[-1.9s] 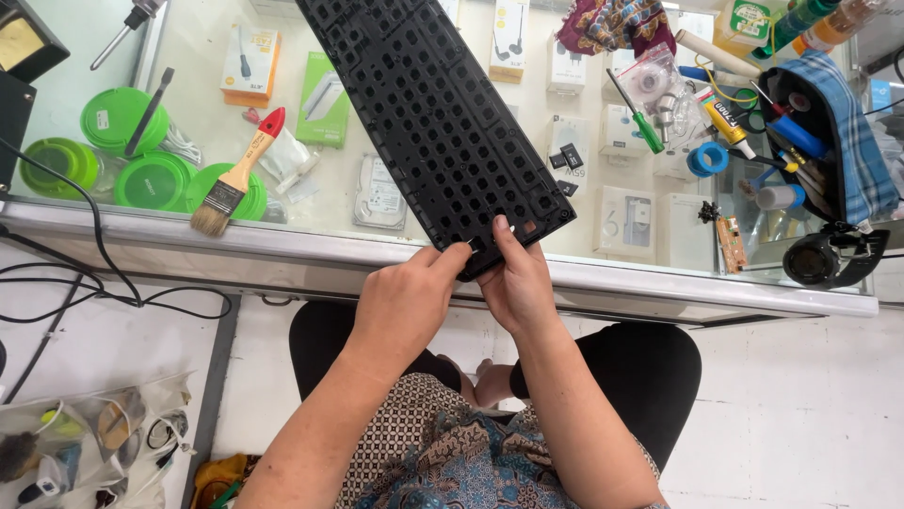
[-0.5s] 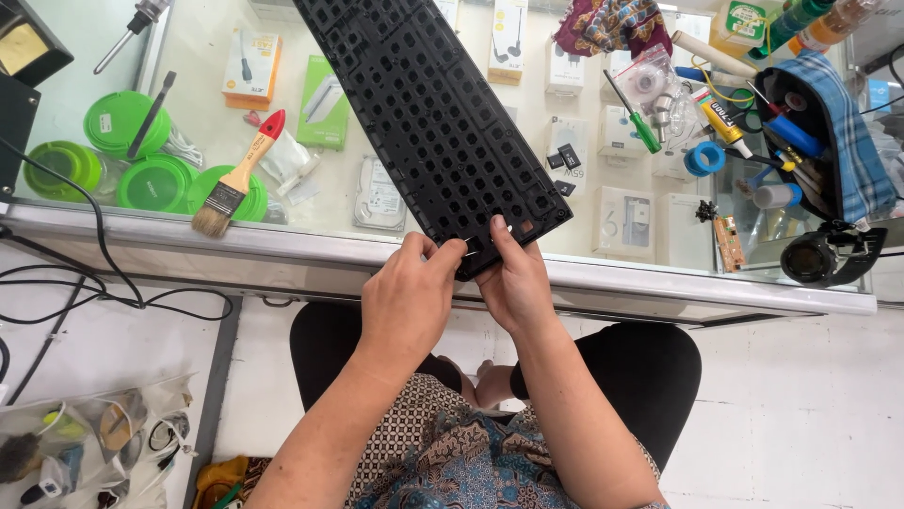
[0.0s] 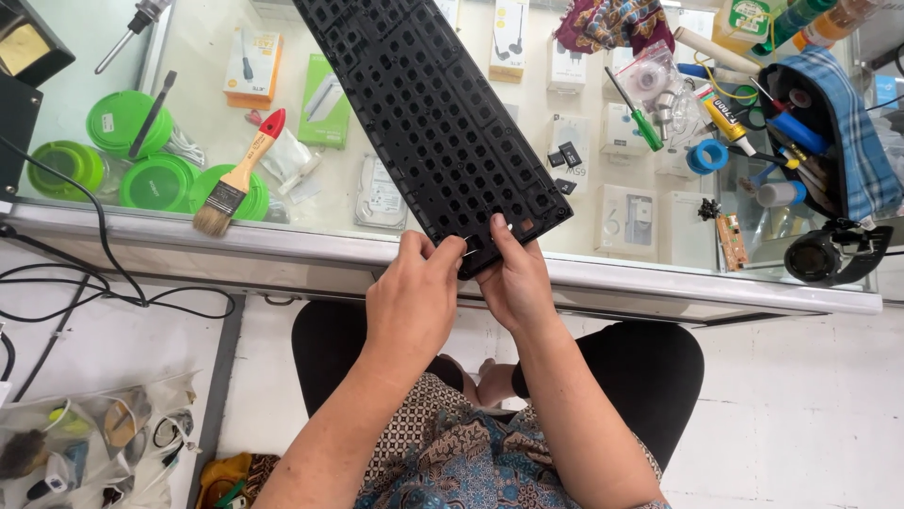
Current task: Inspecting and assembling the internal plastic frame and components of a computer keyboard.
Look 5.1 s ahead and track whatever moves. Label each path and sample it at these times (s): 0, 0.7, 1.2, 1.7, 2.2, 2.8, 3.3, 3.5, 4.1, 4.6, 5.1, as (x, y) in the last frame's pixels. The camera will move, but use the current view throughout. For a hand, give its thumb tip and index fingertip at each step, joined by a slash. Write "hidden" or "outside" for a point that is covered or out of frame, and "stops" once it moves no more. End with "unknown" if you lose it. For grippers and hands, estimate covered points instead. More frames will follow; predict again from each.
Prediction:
left hand: (452, 261)/(461, 255) (448, 264)/(469, 246) (444, 268)/(465, 240) (447, 265)/(461, 234) (454, 258)/(451, 242) (460, 260)/(457, 234) (459, 262)/(458, 231) (455, 265)/(460, 226) (435, 265)/(462, 248) (441, 269)/(469, 256) (444, 262)/(451, 232)

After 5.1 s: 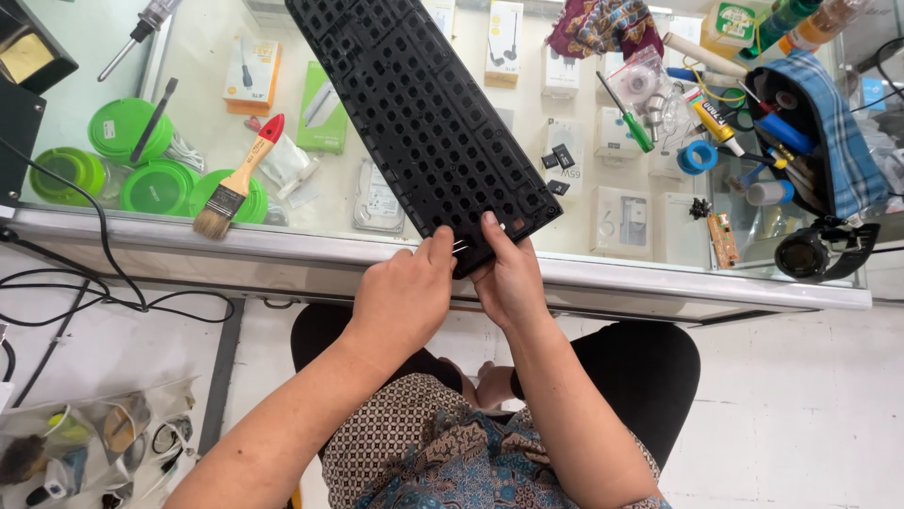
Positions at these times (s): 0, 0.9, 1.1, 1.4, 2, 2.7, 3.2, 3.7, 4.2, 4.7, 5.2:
black plastic keyboard frame: (414, 106) (416, 104) (418, 103) (420, 105) (432, 112) (427, 112) (427, 113) (424, 109) (410, 107) stops
left hand: (439, 259)/(446, 230) (450, 238)/(446, 248) (451, 239)/(445, 248) (449, 237)/(444, 251) (453, 244)/(457, 241) (454, 248)/(463, 244) (458, 239)/(465, 240) (451, 247)/(461, 233) (443, 250)/(461, 238) (439, 251)/(459, 239) (429, 261)/(443, 240)

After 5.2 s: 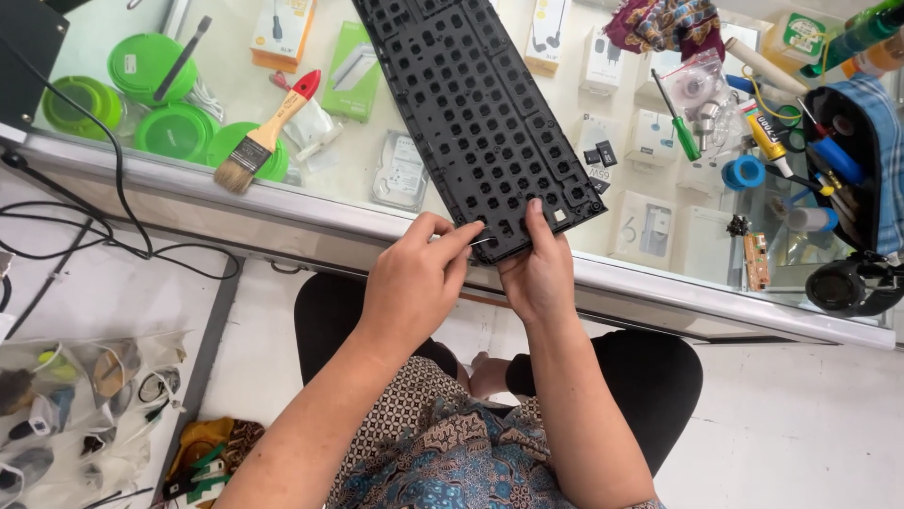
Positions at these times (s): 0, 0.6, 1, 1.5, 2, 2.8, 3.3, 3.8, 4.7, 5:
metal tweezers: (476, 243) (489, 238) (495, 238) hidden hidden (461, 251) (465, 248) (465, 248) (470, 227) (470, 230)
left hand: (463, 248)/(480, 228) (472, 247)/(491, 225) (475, 255)/(497, 226) (470, 255)/(499, 227) (472, 251)/(496, 228) (455, 258)/(461, 242) (455, 255)/(463, 240) (449, 259)/(465, 243) (457, 239)/(471, 222) (456, 244)/(468, 224)
right hand: (537, 195)/(519, 187) (533, 196)/(514, 190) (532, 196)/(515, 188) (530, 199)/(517, 187) (528, 201)/(516, 190) (518, 205)/(510, 193) (510, 201)/(512, 189) (510, 204)/(511, 192) (523, 172)/(518, 173) (526, 177)/(516, 174)

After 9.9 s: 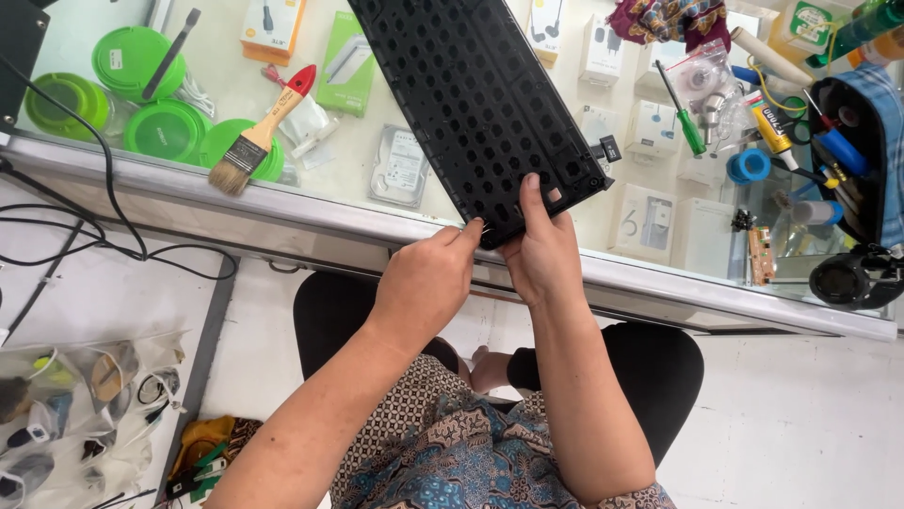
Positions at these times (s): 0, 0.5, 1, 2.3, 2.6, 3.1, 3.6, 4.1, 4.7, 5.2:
black plastic keyboard frame: (458, 64) (451, 60) (448, 71) (449, 75) (449, 74) (448, 73) (445, 63) (464, 69) (455, 74) (447, 45)
metal tweezers: (480, 229) (478, 230) (472, 246) (468, 247) (467, 246) (469, 245) (487, 237) (493, 235) (454, 230) (431, 196)
left hand: (466, 245)/(478, 228) (465, 245)/(479, 221) (468, 256)/(468, 247) (464, 253)/(471, 239) (464, 253)/(471, 238) (467, 253)/(474, 238) (478, 251)/(491, 236) (475, 253)/(493, 236) (478, 241)/(449, 224) (424, 158)/(425, 182)
right hand: (529, 167)/(533, 170) (532, 167)/(520, 168) (529, 175)/(530, 179) (519, 174)/(539, 181) (519, 179)/(529, 177) (517, 174)/(530, 178) (541, 172)/(525, 161) (546, 178)/(517, 171) (568, 169)/(529, 160) (527, 199)/(523, 195)

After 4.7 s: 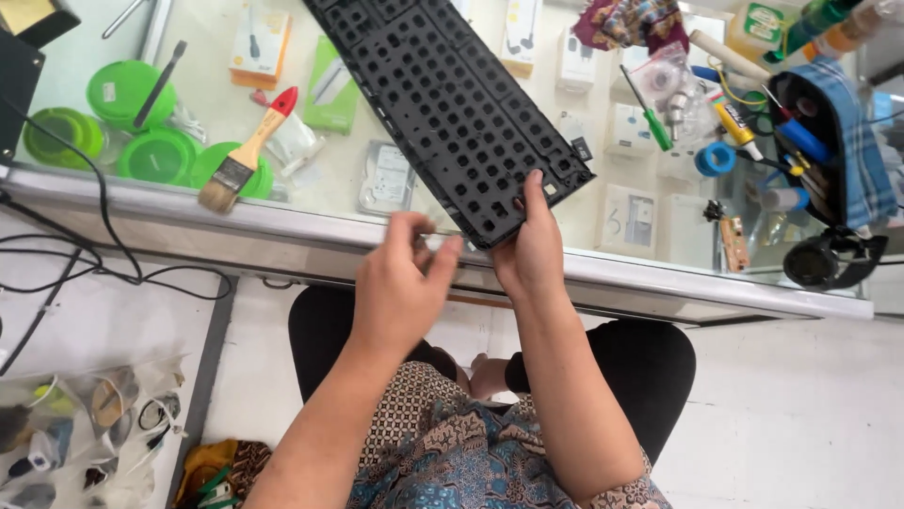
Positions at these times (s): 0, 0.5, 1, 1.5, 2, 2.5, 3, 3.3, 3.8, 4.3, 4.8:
black plastic keyboard frame: (428, 88) (417, 61) (410, 59) (415, 65) (443, 112) (459, 80) (464, 73) (468, 67) (471, 69) (473, 79) (466, 74)
metal tweezers: (434, 233) (410, 203) (387, 172) (387, 175) (445, 238) (557, 215) (577, 195) stops
left hand: (457, 242)/(430, 228) (403, 167)/(406, 190) (410, 174)/(413, 189) (408, 177)/(415, 188) (461, 237)/(468, 255) (555, 223)/(557, 207) (572, 205)/(573, 187) (574, 208)/(576, 189) (573, 213)/(580, 190) (565, 220)/(574, 196) (571, 212)/(573, 189)
right hand: (539, 170)/(504, 165) (503, 200)/(500, 198) (560, 155)/(548, 124) (625, 159)/(633, 127) (589, 184)/(553, 164) (619, 163)/(581, 138) (624, 163)/(580, 135) (628, 165)/(581, 136) (625, 163)/(585, 139) (612, 158)/(577, 145) (631, 160)/(583, 144)

